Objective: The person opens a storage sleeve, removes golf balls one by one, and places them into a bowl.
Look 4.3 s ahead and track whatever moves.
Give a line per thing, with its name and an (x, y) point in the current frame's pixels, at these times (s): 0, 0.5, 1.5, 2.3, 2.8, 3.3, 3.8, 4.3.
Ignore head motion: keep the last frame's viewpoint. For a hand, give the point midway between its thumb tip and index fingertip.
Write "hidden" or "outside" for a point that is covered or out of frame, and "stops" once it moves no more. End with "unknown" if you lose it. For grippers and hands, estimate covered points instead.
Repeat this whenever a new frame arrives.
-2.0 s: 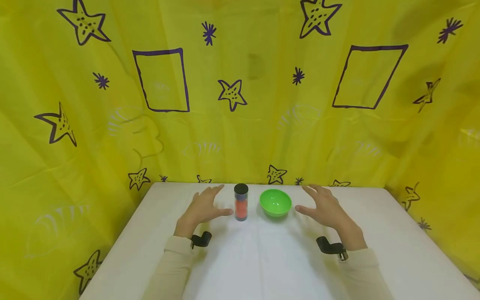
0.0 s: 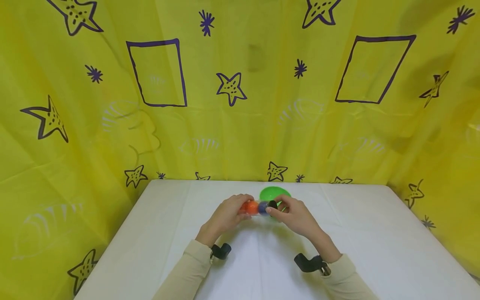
clear plastic tube: (255, 208) (255, 210) (249, 212) (243, 203) (244, 204) (249, 206) (251, 208) (252, 209)
black tube cap: (272, 207) (271, 212) (268, 215) (264, 236) stops
blue golf ball: (263, 208) (262, 211) (257, 213) (252, 202) (253, 203) (258, 206) (262, 209) (262, 211)
orange golf ball: (253, 208) (251, 210) (246, 212) (240, 203) (241, 204) (246, 206) (248, 208) (249, 209)
orange golf ball: (244, 208) (242, 209) (237, 211) (232, 203) (232, 205) (235, 206) stops
left hand: (256, 210) (254, 212) (249, 214) (244, 206) (244, 207) (248, 210) (251, 211) (252, 211)
right hand: (273, 208) (273, 213) (270, 217) (270, 227) (271, 228) (275, 217) stops

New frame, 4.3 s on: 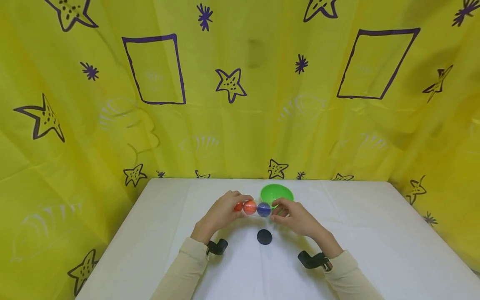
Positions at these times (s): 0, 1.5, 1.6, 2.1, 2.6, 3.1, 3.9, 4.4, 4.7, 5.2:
blue golf ball: (263, 209) (275, 210) (275, 210) (280, 204) (288, 199) (292, 196) (286, 196) (281, 192) (278, 193) (277, 195)
right hand: (275, 214) (276, 212) (276, 213) (283, 207) (289, 200) (295, 198) (291, 196) (286, 192) (283, 193) (282, 195)

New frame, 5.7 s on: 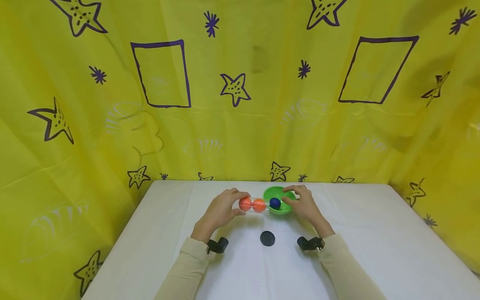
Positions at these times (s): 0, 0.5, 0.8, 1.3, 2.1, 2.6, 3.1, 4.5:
orange golf ball: (259, 205) (258, 204) (258, 205) (260, 206) (268, 210) (271, 210) (276, 211) (289, 202)
orange golf ball: (245, 204) (245, 203) (245, 204) (247, 205) (255, 207) (258, 207) (262, 208) (264, 205)
right hand: (287, 195) (289, 201) (291, 204) (281, 212) (276, 214) (277, 213) (278, 214) (292, 204)

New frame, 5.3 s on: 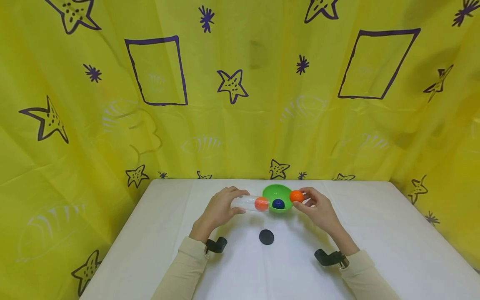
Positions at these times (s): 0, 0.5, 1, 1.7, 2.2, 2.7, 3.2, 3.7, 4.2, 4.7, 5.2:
orange golf ball: (296, 197) (299, 196) (295, 192) (285, 187) (282, 189) (281, 191) (280, 196) stops
right hand: (299, 198) (302, 197) (299, 193) (290, 187) (286, 190) (286, 192) (287, 192) (294, 190) (289, 198) (277, 210) (275, 210)

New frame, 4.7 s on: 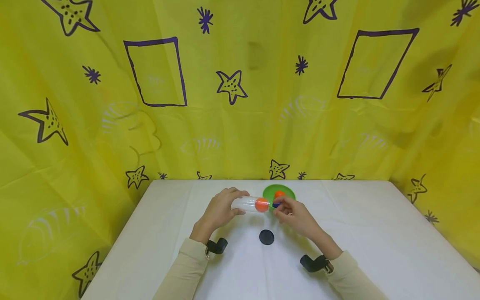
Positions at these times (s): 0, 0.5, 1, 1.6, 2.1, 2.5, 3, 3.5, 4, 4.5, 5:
orange golf ball: (262, 204) (266, 206) (273, 207) (277, 204) (281, 200) (286, 198) (290, 196) (294, 194) (297, 193) (295, 191) (289, 184)
right hand: (277, 210) (275, 210) (276, 210) (282, 206) (284, 204) (288, 201) (293, 198) (297, 195) (300, 194) (299, 192) (293, 185)

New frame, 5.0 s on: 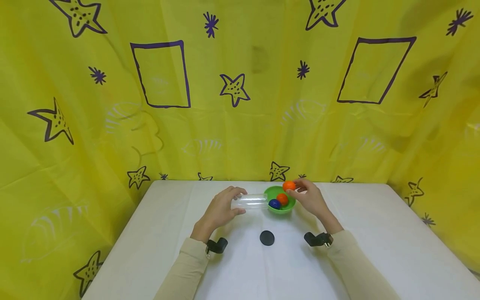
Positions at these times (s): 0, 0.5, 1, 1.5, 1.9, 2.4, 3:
orange golf ball: (289, 186) (281, 188) (277, 190) (273, 197) stops
right hand: (293, 187) (285, 188) (281, 191) (285, 191) (294, 193) (302, 199) (305, 200)

